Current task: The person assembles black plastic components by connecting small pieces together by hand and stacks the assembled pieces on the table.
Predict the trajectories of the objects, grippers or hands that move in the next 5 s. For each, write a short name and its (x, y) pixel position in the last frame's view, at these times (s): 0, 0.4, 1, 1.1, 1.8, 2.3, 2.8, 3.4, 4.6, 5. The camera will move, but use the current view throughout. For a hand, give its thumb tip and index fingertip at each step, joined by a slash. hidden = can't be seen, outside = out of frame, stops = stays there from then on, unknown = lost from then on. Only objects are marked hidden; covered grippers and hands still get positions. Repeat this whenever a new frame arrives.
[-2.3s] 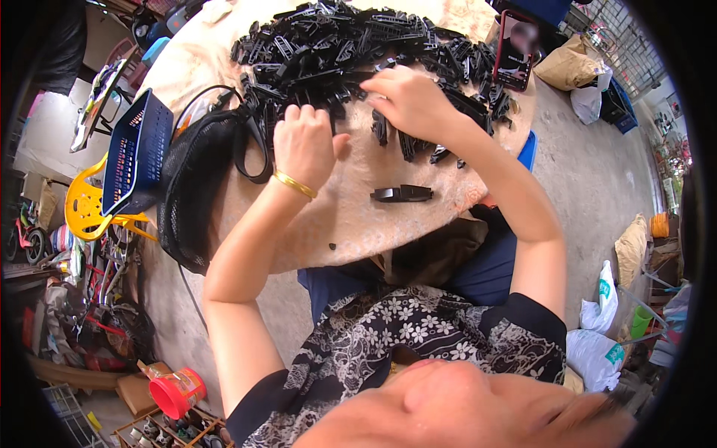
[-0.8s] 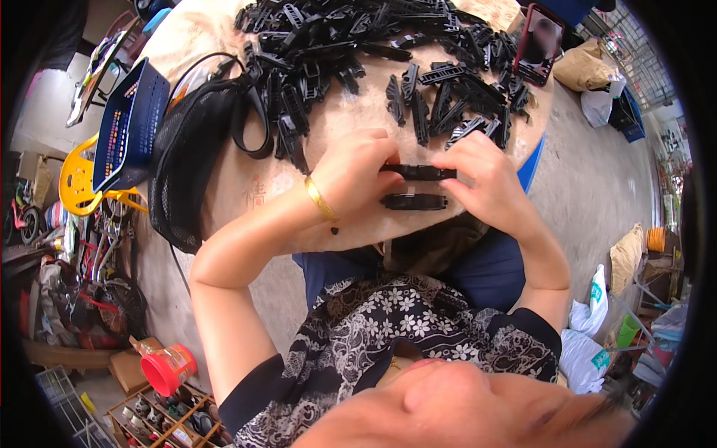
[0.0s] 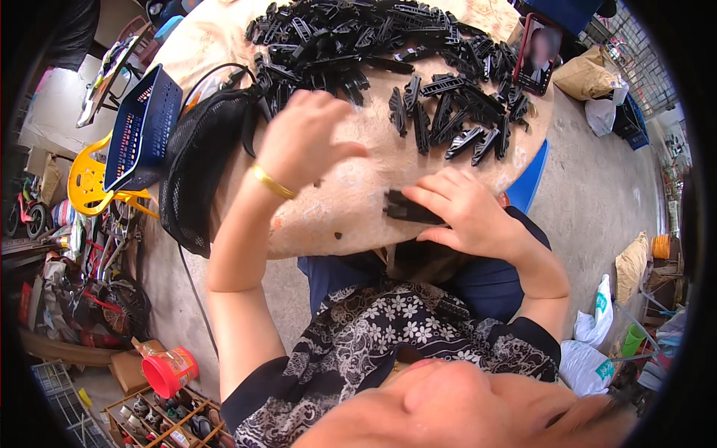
assembled black plastic clip: (414, 214) (429, 253) hidden hidden hidden hidden hidden hidden hidden hidden
long black plastic piece: hidden hidden hidden hidden hidden hidden (410, 188) (402, 201) stops
left hand: (355, 152)/(342, 117) (331, 160)/(304, 111) (404, 117)/(395, 93) (360, 91)/(358, 77) (345, 103)/(335, 86) (312, 72)/(315, 63) (410, 188)/(420, 172) (406, 186)/(416, 166) (402, 185)/(393, 165) (375, 136)/(370, 112)
right hand: (428, 234)/(415, 191) (454, 258)/(438, 227) (441, 156)/(437, 141) (432, 138)/(426, 121) (495, 361)/(484, 442) (411, 111)/(418, 106) (347, 103)/(343, 89) (439, 187)/(433, 185) (434, 193)/(435, 175) (345, 84)/(336, 69)

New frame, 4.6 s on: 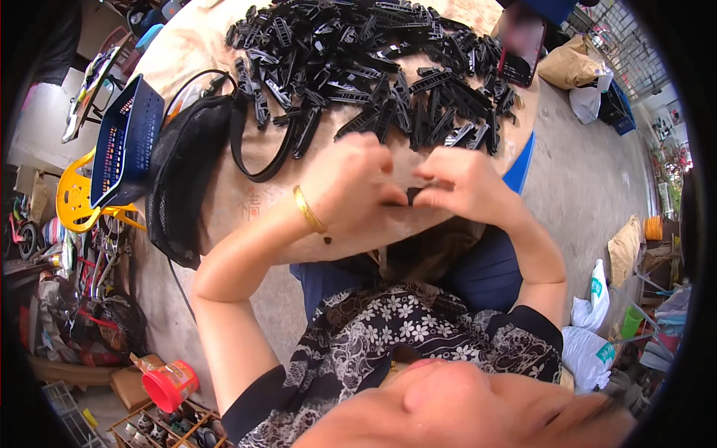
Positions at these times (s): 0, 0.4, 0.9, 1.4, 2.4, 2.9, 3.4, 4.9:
long black plastic piece: (398, 198) (421, 216) stops
short black plastic piece: (418, 196) (450, 220) stops
long black plastic piece: hidden hidden (388, 127) (394, 174) (405, 179) (406, 185) (389, 207) (389, 207)
short black plastic piece: hidden hidden (402, 75) (427, 173) (431, 167) (422, 185) (418, 198) (418, 198)
long black plastic piece: hidden hidden hidden (351, 139) (351, 139) (351, 139) (358, 135) (395, 177)
left hand: (391, 182)/(381, 163) (361, 134)/(355, 110) (374, 128)/(372, 125) (371, 166)/(380, 156) (386, 188)/(381, 173) (397, 194)/(389, 184) (353, 145)/(342, 130) (383, 187)/(383, 167)
right hand: (424, 189)/(424, 171) (329, 83)/(320, 69) (410, 85)/(413, 84) (435, 174)/(447, 175) (435, 179)/(430, 158) (423, 191)/(421, 176) (356, 95)/(348, 83) (431, 182)/(429, 164)

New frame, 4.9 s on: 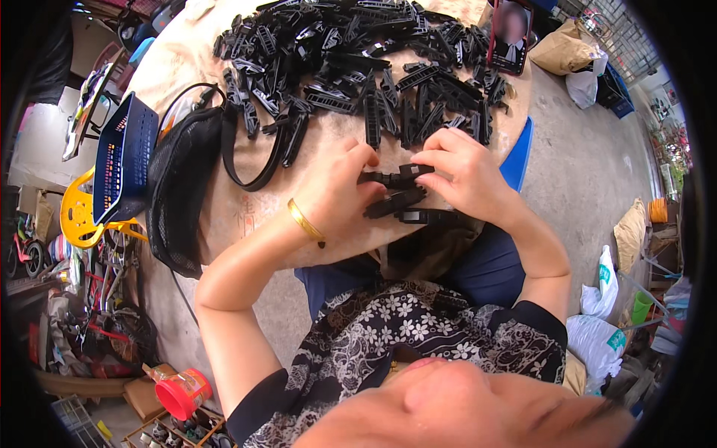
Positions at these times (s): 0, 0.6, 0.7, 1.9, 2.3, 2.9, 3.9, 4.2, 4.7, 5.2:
short black plastic piece: (416, 170) (406, 183) (406, 182) hidden hidden hidden hidden hidden hidden hidden
left hand: (375, 188)/(373, 168) (386, 200)/(375, 187) (387, 199)/(376, 187) (389, 260)/(412, 217) (390, 173)/(379, 122) (366, 133)/(365, 118) (305, 142)/(308, 97) (247, 91)/(239, 61) (155, 80)/(145, 82) (180, 60)/(176, 56)
right hand: (423, 180)/(419, 162) (415, 192)/(410, 176) (415, 190)/(411, 174) (445, 232)/(444, 214) (467, 148)/(484, 107) (389, 93)/(381, 70) (329, 125)/(315, 109) (357, 107)/(356, 104) (356, 105)/(357, 99) (366, 93)/(366, 87)

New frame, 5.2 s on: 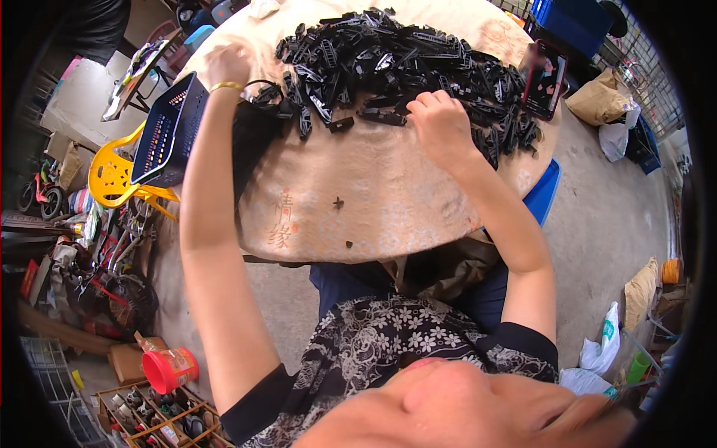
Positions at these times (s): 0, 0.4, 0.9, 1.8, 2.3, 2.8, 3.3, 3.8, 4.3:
long black plastic piece: hidden hidden hidden (437, 182) (440, 193) (444, 196) (450, 198) (446, 194) (437, 187)
left hand: (248, 54)/(244, 49) (356, 55)/(332, 46) (380, 105)/(372, 98) (427, 188)/(429, 169) (423, 198)/(427, 184) (429, 204)/(426, 190) (436, 208)/(433, 192) (432, 206)/(432, 189) (429, 197)/(434, 177)
right hand: (412, 119)/(413, 114) (420, 116)/(414, 109) (424, 95)/(431, 86) (477, 97)/(481, 74) (505, 140)/(513, 123) (457, 83)/(448, 68) (377, 92)/(384, 83) (398, 84)/(393, 71) (469, 145)/(462, 130)

